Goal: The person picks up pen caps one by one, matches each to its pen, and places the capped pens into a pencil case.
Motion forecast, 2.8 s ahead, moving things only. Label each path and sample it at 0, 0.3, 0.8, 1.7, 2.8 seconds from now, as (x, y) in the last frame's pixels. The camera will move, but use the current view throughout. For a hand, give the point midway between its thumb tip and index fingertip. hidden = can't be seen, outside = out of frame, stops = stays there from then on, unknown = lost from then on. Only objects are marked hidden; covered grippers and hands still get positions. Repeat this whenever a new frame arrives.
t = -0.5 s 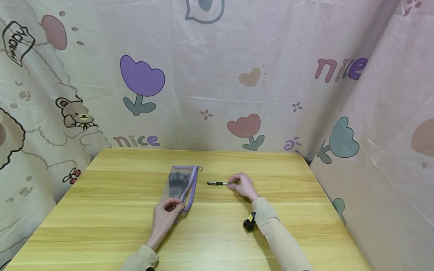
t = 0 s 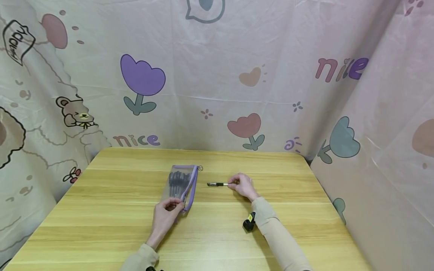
black capped gel pen: (222, 184) (222, 185) (220, 183) (218, 184) (200, 186)
right hand: (224, 187) (223, 188) (221, 189) (215, 190) (194, 188)

